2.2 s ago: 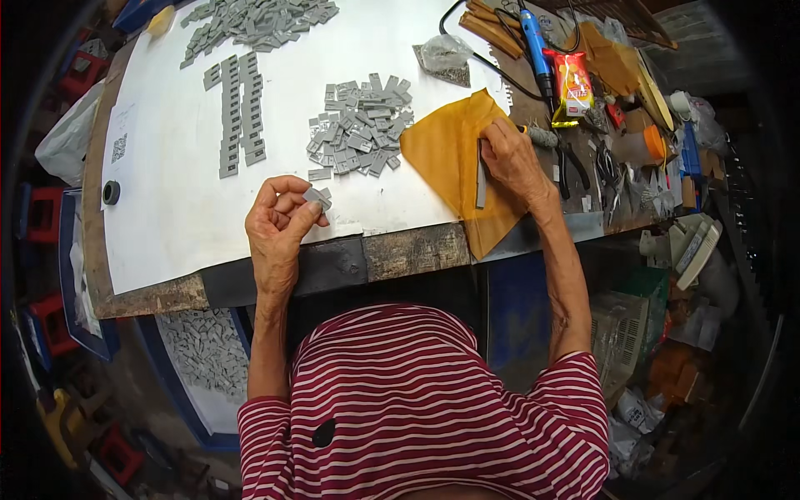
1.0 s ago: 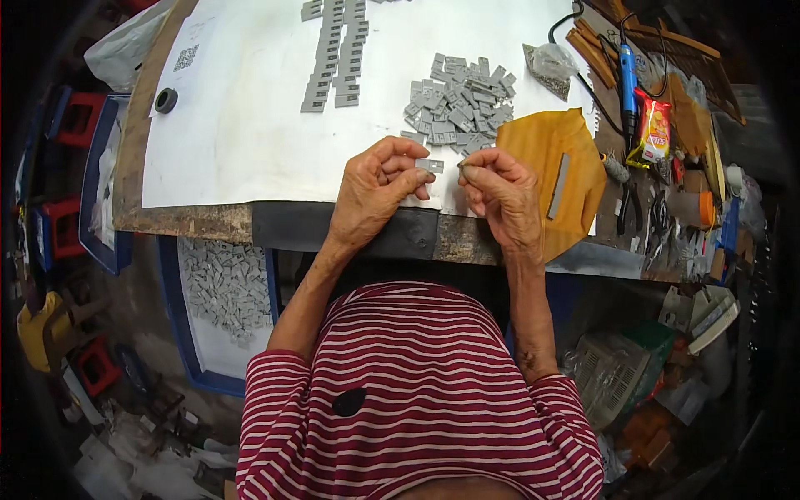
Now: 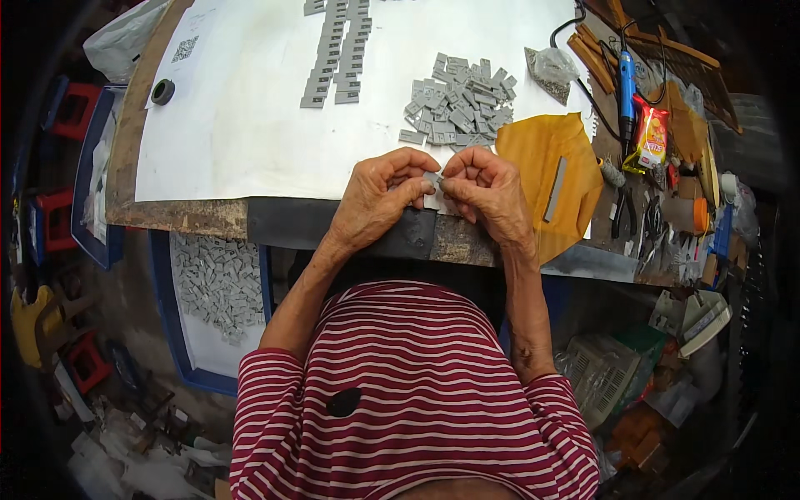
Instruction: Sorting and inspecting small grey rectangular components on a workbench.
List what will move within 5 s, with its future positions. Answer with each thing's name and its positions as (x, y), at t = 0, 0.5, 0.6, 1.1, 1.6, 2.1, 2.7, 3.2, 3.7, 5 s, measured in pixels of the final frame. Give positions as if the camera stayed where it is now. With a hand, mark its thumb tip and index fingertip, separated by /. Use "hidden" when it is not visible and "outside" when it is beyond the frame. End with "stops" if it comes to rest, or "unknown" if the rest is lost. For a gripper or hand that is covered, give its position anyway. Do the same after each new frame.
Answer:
small grey rectangular plastic piece: (432, 180) (431, 173) (427, 171) (319, 75) (310, 34) (317, 25) (306, 16) (315, 15) stops
small grey rectangular plastic piece: (411, 136) (411, 136) (411, 136) (411, 136) (411, 136) (411, 136) (411, 136) (409, 159) (410, 161) (421, 164)
left hand: (428, 184)/(435, 171) (432, 182)/(436, 168) (427, 181)/(430, 166) (321, 83)/(319, 73) (306, 38)/(301, 32) (312, 27)/(307, 20) (302, 24)/(299, 17) (397, 161)/(399, 148) (393, 166)/(398, 156) (412, 176)/(414, 157)
right hand: (446, 182)/(449, 175) (450, 173)/(448, 171) (447, 169)/(445, 170) (473, 170)/(466, 166) (470, 179)/(468, 172) (468, 178)/(467, 171) (463, 174)/(464, 166) (465, 176)/(466, 169) (485, 198)/(488, 188) (569, 161)/(568, 156)

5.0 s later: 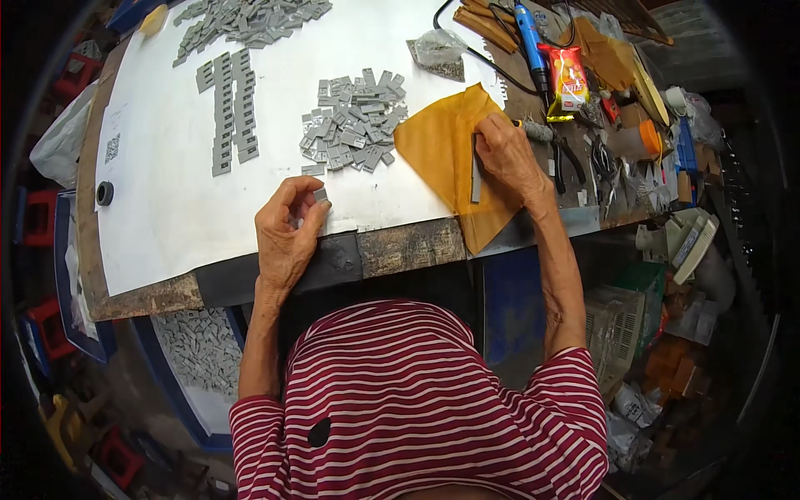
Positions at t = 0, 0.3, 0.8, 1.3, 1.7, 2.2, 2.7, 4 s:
tiny metal clip: hidden hidden (447, 159) (374, 184) (350, 191) (347, 200) (345, 200) (324, 191)
left hand: (324, 207)/(319, 189) (318, 201)/(311, 183) (332, 203)/(328, 183) (335, 204)/(329, 188) (332, 203)/(331, 188) (332, 205)/(337, 191) (332, 206)/(338, 193) (315, 203)/(310, 188)
right hand: (486, 135)/(483, 130) (487, 137)/(488, 133) (453, 158)/(450, 164) (379, 182)/(378, 186) (355, 192)/(354, 191) (354, 198)/(352, 192) (351, 197)/(352, 194) (365, 178)/(354, 179)

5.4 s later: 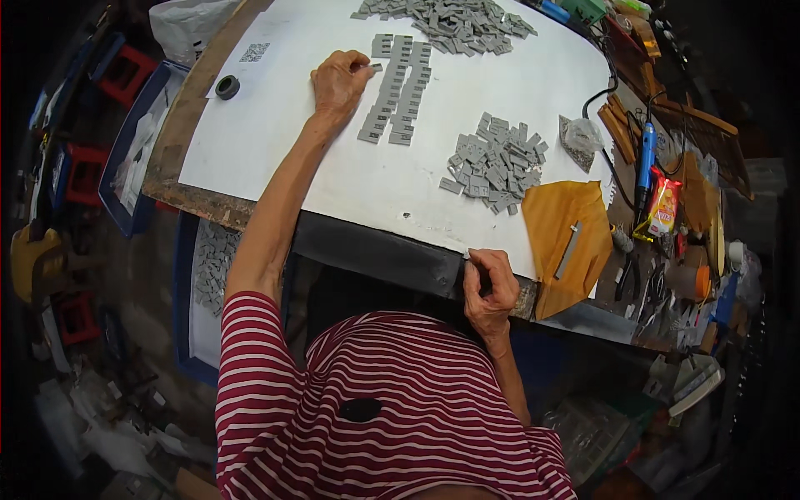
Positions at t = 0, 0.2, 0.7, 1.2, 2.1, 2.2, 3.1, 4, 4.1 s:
small grey rectangular plastic piece: (450, 185) (450, 185) (450, 185) (450, 185) (446, 190) (445, 191) (442, 200) (475, 225) (476, 226)
tiny metal clip: (575, 227) (575, 227) (575, 227) (575, 227) (575, 227) (575, 227) hidden (542, 242) (538, 242)
left hand: (371, 70)/(366, 63) (371, 67)/(367, 61) (375, 63)/(373, 59) (379, 72)/(384, 66) (439, 196)/(440, 186) (436, 197)/(440, 186) (436, 205)/(448, 193) (473, 225)/(475, 209) (475, 226)/(478, 210)
right hand: (472, 266)/(475, 253) (473, 265)/(476, 252) (473, 264)/(476, 254) (472, 262)/(473, 252) (540, 265)/(543, 257) (571, 251)/(572, 245) (569, 230)/(576, 228) (547, 242)/(540, 241) (544, 242)/(538, 241)

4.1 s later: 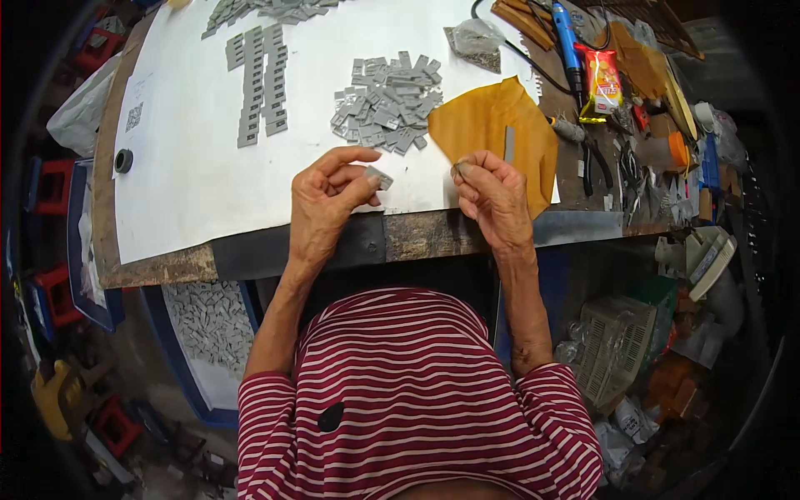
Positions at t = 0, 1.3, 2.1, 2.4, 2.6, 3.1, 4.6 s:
tiny metal clip: (458, 166) (400, 182) (397, 181) (409, 178) (402, 174) (395, 177) (390, 184)
left hand: (376, 179)/(376, 161) (382, 183)/(389, 172) (377, 177)/(382, 169) (376, 177)/(380, 169) (378, 178)/(381, 170) (380, 183)/(379, 175) (381, 186)/(386, 179)
right hand: (466, 164)/(460, 165) (410, 183)/(405, 177) (406, 187)/(399, 175) (414, 183)/(410, 173) (411, 174)/(409, 169) (403, 172)/(404, 173) (394, 184)/(390, 181)

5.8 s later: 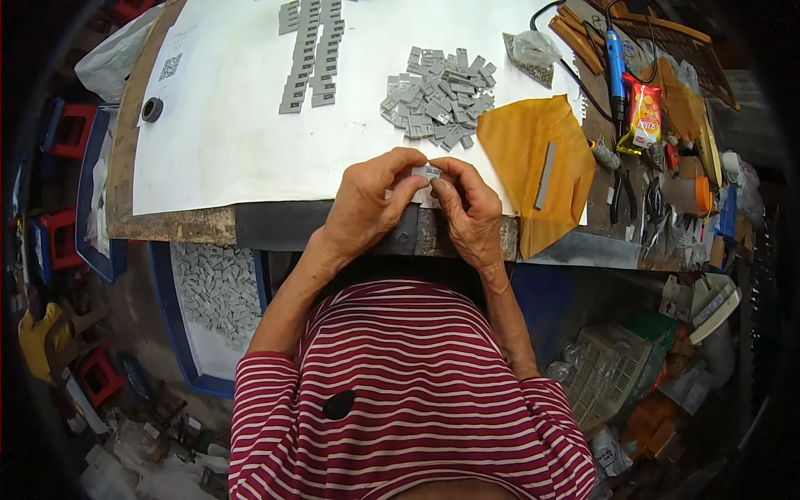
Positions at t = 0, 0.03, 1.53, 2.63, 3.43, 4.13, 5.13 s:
small grey rectangular plastic piece: (425, 172) (425, 172) (418, 166) (284, 49) (286, 46) (287, 38) (287, 37)
left hand: (422, 180)/(422, 162) (421, 181)/(423, 163) (414, 178)/(414, 158) (282, 53)/(277, 48) (282, 50)/(278, 45) (279, 41)/(280, 37) (384, 102)/(384, 94)
right hand: (436, 182)/(434, 162) (436, 182)/(434, 162) (434, 159)/(424, 152) (472, 199)/(470, 192) (476, 208)/(476, 200) (472, 207)/(470, 203) (481, 215)/(483, 208)

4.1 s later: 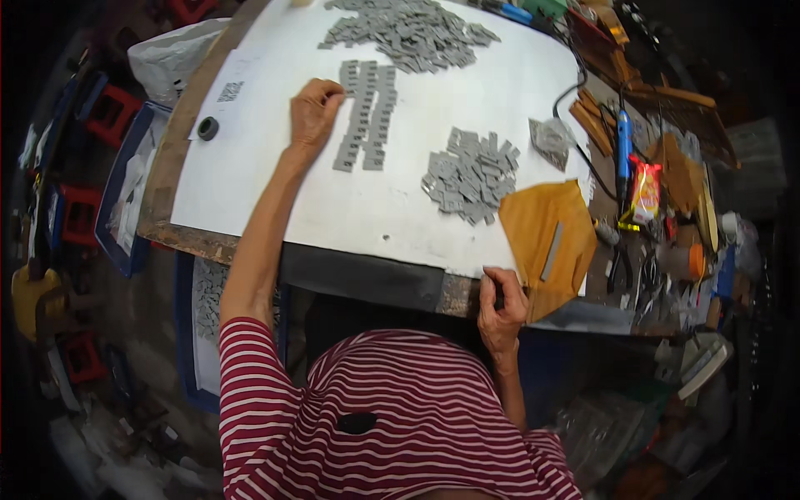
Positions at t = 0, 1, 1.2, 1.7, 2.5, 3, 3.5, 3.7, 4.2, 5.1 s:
small grey rectangular plastic piece: hidden (427, 174) (430, 173) (429, 178) (431, 191) (431, 189) (441, 200) (446, 207) (460, 229) (459, 240)
tiny metal clip: hidden hidden hidden hidden hidden hidden (553, 240) (531, 249) (485, 244) (467, 241)
left hand: (340, 97)/(341, 93) (426, 175)/(426, 168) (425, 178)/(428, 164) (423, 184)/(428, 172) (429, 199)/(430, 189) (431, 195)/(430, 188) (438, 198)/(436, 196) (443, 207)/(442, 198) (453, 224)/(458, 216) (455, 238)/(458, 231)
right hand: (489, 276)/(488, 272) (496, 283)/(499, 278) (534, 277)/(535, 271) (569, 225)/(571, 221) (565, 226)/(565, 221) (568, 226)/(570, 222) (559, 240)/(554, 240) (539, 250)/(533, 249) (491, 244)/(489, 241) (470, 244)/(472, 240)

